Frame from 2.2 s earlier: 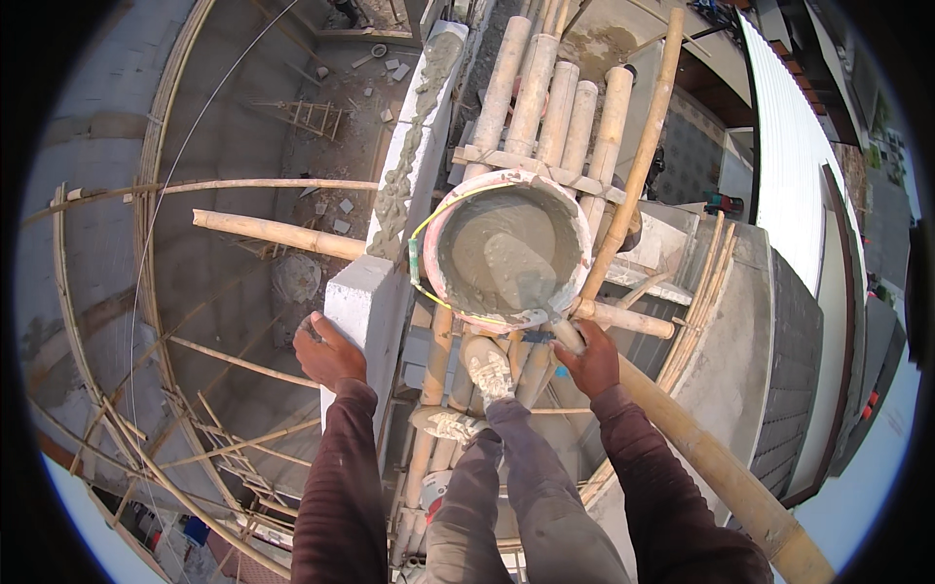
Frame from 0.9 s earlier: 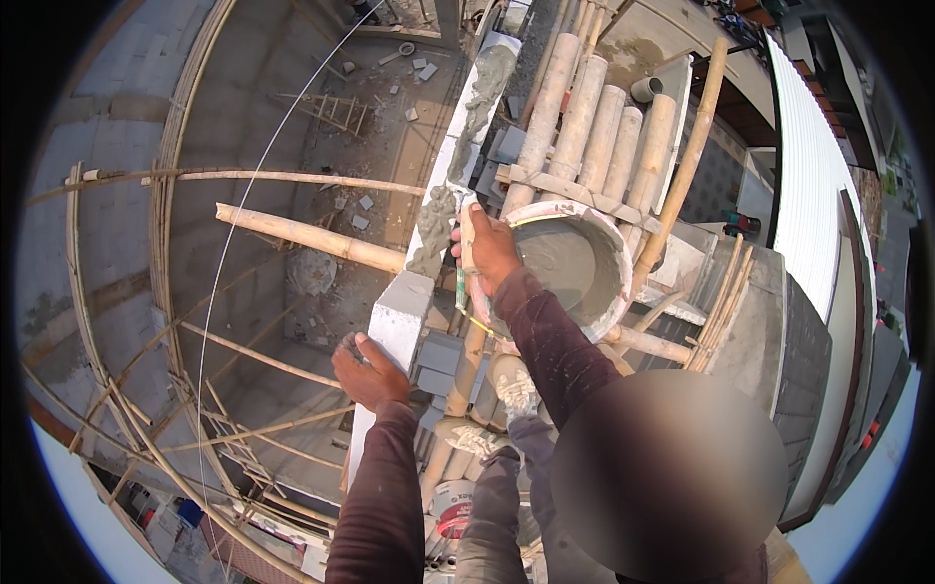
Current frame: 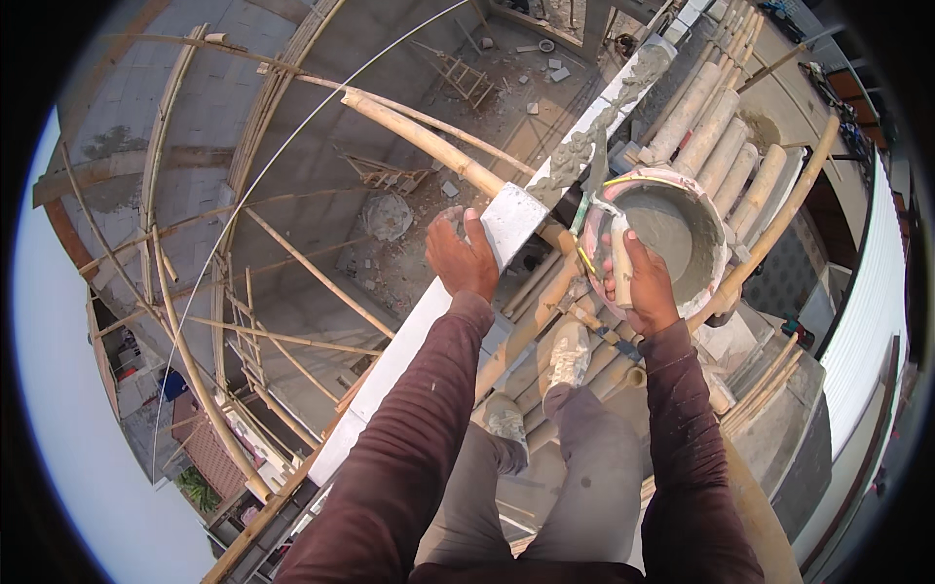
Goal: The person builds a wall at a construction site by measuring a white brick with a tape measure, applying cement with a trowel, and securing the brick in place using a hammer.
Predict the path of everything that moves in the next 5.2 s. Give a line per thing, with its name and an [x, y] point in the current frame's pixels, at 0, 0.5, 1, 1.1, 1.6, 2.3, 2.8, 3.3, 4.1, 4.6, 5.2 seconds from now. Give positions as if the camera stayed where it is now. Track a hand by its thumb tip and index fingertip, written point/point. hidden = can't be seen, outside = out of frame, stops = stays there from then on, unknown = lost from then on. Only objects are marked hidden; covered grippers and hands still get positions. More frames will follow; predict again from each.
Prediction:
wooden-handled cement trowel: [603, 207] [667, 277] [659, 282] [656, 285] [670, 258] [654, 273] [657, 287] [658, 272] [650, 281] [663, 243] [611, 114]
left hand: [469, 215]/[457, 215] [475, 226]/[462, 219] [361, 344]/[358, 339] [361, 351]/[357, 347] [367, 355]/[364, 351] [363, 352]/[360, 342] [366, 329]/[361, 325] [351, 336]/[350, 337] [361, 356]/[363, 362] [365, 358]/[365, 357] [370, 360]/[364, 353]
right hand: [629, 232]/[605, 243] [690, 297]/[670, 294] [677, 305]/[663, 310] [673, 308]/[661, 311] [676, 279]/[682, 271] [654, 296]/[665, 283] [631, 301]/[652, 295] [641, 299]/[650, 288] [660, 306]/[675, 295] [666, 284]/[670, 277] [610, 115]/[598, 119]

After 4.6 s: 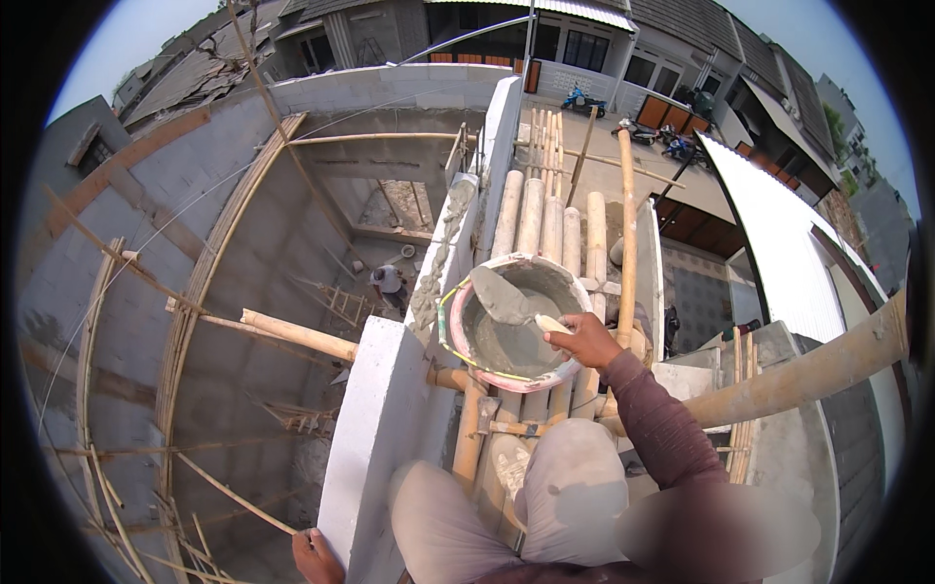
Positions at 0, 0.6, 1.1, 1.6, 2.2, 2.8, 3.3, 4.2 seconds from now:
wooden-handled cement trowel: [522, 310] [442, 249] [429, 297] [436, 305] [483, 293] [545, 341] [473, 310] [424, 334]
right hand: [543, 337]/[549, 334] [440, 248]/[435, 258] [437, 286]/[426, 296] [444, 303]/[434, 318] [515, 300]/[498, 321] [551, 358]/[568, 354] [498, 336]/[505, 338] [435, 383]/[439, 359]

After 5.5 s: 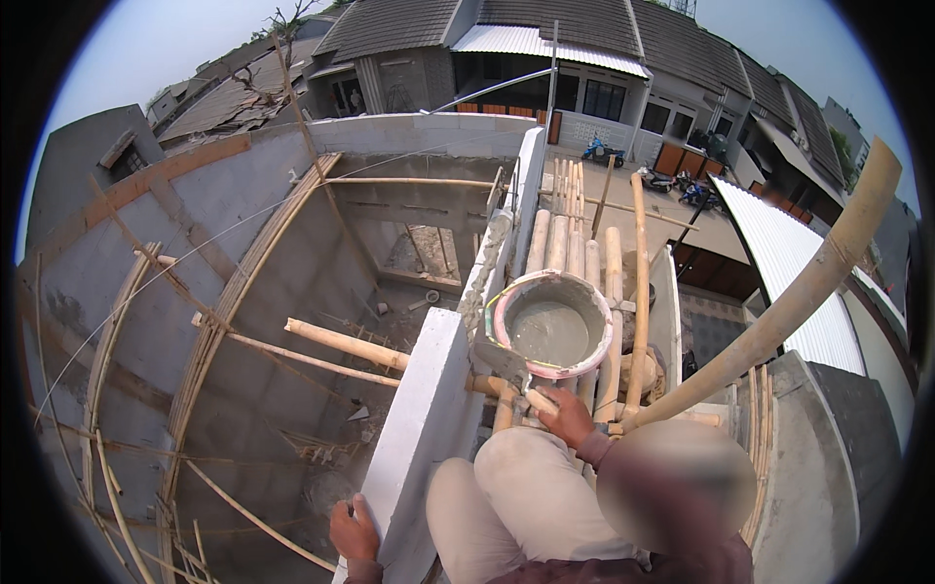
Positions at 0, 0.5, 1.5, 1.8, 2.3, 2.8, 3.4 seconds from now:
wooden-handled cement trowel: [519, 380] [561, 340] [543, 346] stops
left hand: [358, 500]/[355, 510] [366, 494]/[363, 504] [358, 501]/[354, 505] [352, 503]/[350, 508] [336, 508]/[332, 510] [556, 412]/[547, 408] [568, 391]/[565, 393]
right hand: [538, 414]/[540, 390] [568, 357]/[570, 342] [855, 211]/[841, 215] [855, 209]/[841, 215] [860, 238]/[839, 229] [871, 258]/[850, 233] [864, 256]/[842, 235]

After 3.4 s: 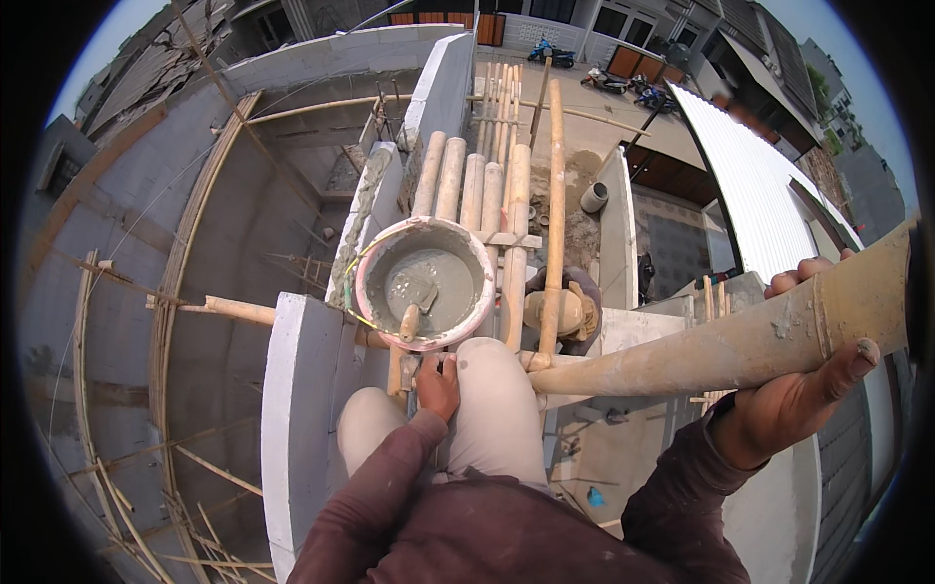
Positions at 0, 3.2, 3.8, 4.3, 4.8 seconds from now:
left hand: [452, 358]/[452, 358] [490, 349]/[490, 364] [485, 342]/[495, 344] [705, 381]/[717, 321] [680, 346]/[692, 339]

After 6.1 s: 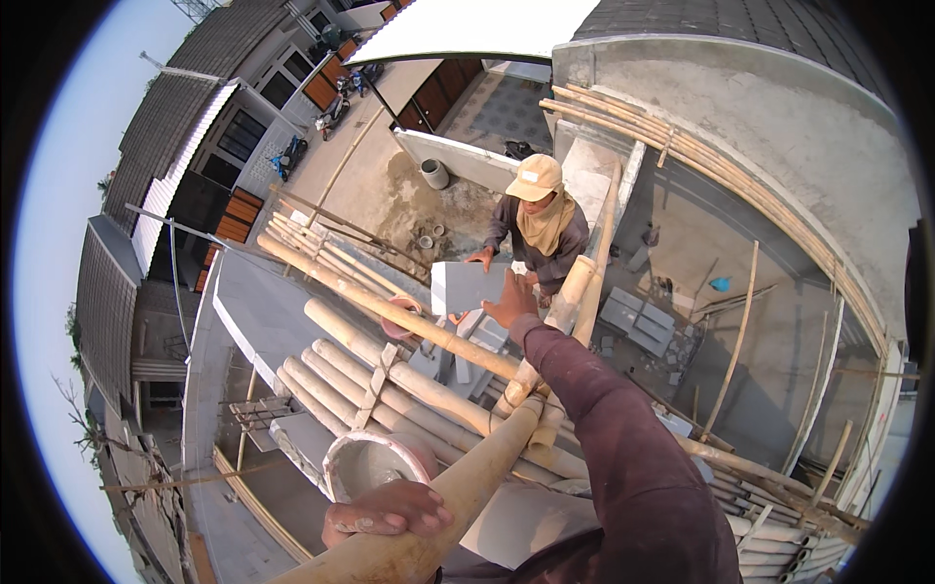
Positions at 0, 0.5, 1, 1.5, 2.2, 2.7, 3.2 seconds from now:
white lightweight brick: [467, 288] [473, 261] [500, 284] [458, 225] hidden hidden hidden
left hand: [367, 562]/[389, 520] [354, 555]/[380, 525] [370, 542]/[399, 511] [343, 572]/[402, 475] outside/[433, 533] outside outside
right hand: [484, 305]/[509, 272] [449, 281]/[497, 245] [466, 272]/[479, 251] [447, 258]/[487, 210] unknown

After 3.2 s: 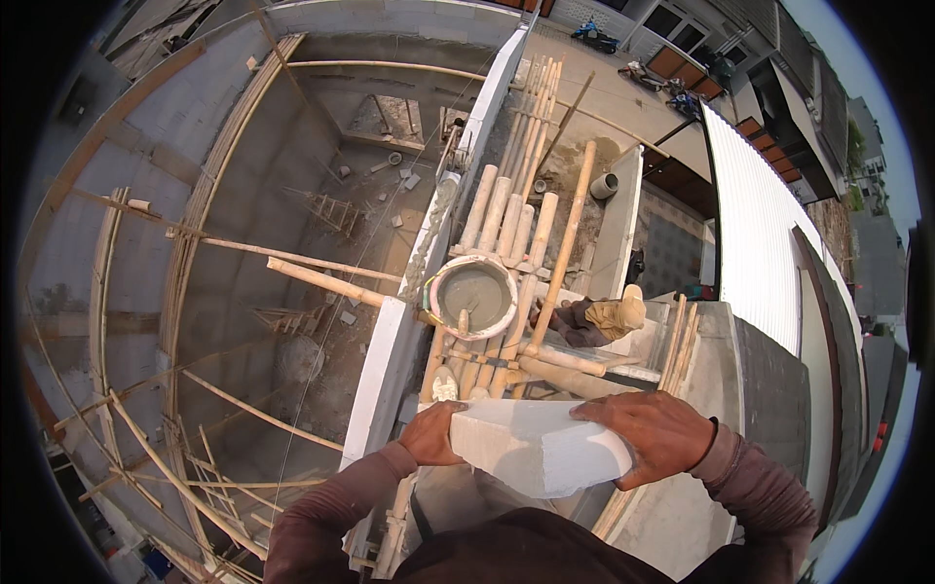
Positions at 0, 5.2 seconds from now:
white lightweight brick: [538, 444] [430, 228]
left hand: [471, 458]/[466, 408] [413, 298]/[386, 286]
right hand: [614, 477]/[581, 410] [671, 464]/[704, 449]

